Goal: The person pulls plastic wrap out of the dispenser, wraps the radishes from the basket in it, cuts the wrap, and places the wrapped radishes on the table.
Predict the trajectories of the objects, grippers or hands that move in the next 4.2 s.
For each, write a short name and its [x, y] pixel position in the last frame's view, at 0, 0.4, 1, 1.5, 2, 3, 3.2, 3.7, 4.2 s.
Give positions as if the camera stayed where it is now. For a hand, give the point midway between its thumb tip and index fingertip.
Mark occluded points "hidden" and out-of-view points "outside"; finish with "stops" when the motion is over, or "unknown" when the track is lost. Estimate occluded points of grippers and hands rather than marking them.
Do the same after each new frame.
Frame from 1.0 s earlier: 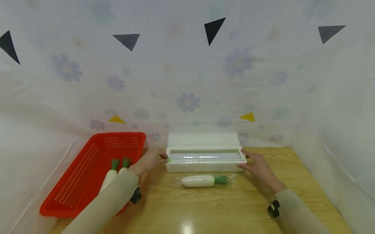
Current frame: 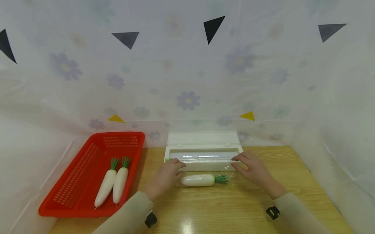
white radish with green leaves: [201, 180] [202, 179] [201, 179] [201, 180] [200, 181] [203, 201] [203, 201] [202, 201] [202, 196]
clear plastic wrap sheet: [205, 174] [204, 176] [202, 176] [201, 177] [201, 178] [203, 196] stops
left hand: [187, 170] [196, 180] [197, 181] [195, 180] [193, 178] [197, 200] [197, 202] [196, 203] [196, 196]
right hand: [234, 164] [214, 178] [210, 179] [209, 182] [209, 184] [211, 201] [210, 204] [211, 201] [211, 194]

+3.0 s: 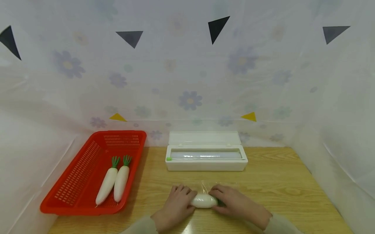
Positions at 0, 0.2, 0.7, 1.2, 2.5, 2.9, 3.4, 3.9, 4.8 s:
white radish with green leaves: [204, 201] [203, 201] [203, 201] [203, 197] [202, 186] [202, 188] [205, 196] [205, 192] [204, 191]
clear plastic wrap sheet: [204, 196] [203, 197] [203, 197] [203, 194] [202, 186] [202, 188] [205, 196] [205, 192] [204, 191]
left hand: [197, 200] [198, 202] [196, 203] [197, 196] [193, 186] [193, 188] [195, 197] [196, 194] [195, 194]
right hand: [211, 201] [211, 204] [212, 201] [212, 195] [211, 187] [212, 187] [216, 195] [215, 193] [214, 190]

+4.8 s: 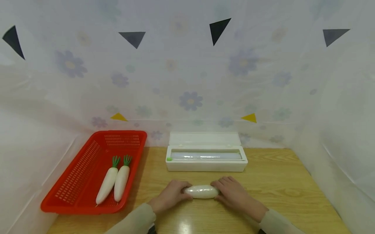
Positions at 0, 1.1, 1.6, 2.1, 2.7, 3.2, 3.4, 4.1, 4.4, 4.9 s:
left hand: [195, 194] [187, 191] [186, 190] [188, 191] [193, 188] [194, 189] [194, 191] [199, 193] [199, 194] [192, 193]
right hand: [214, 191] [214, 192] [213, 192] [213, 193] [213, 192] [213, 192] [212, 193] [213, 193] [213, 192] [229, 185]

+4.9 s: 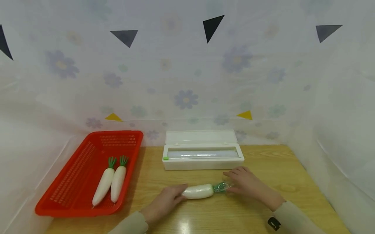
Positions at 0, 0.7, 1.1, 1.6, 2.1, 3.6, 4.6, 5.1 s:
left hand: [189, 191] [186, 190] [186, 189] [186, 188] [186, 188] [186, 187] [188, 195] [191, 199]

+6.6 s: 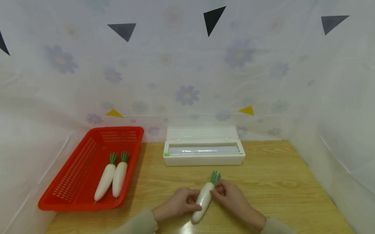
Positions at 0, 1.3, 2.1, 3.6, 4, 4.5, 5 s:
white radish with green leaves: [204, 199] [208, 201] [213, 200] hidden [294, 163] stops
clear plastic wrap sheet: [204, 199] [208, 201] [213, 200] hidden [294, 163] stops
left hand: [205, 203] [210, 207] [209, 205] [179, 183] stops

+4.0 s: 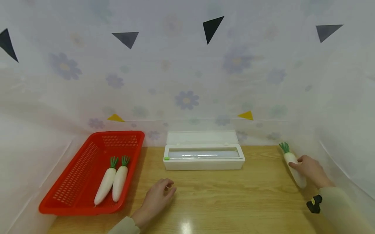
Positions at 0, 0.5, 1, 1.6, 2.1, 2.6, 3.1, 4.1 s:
left hand: [177, 187] [175, 187] [176, 189] [177, 190] [178, 182] [178, 163] [175, 158] [175, 156]
right hand: [297, 164] [295, 160] [295, 161] [293, 161] [288, 155] [265, 151] [245, 155] [237, 156]

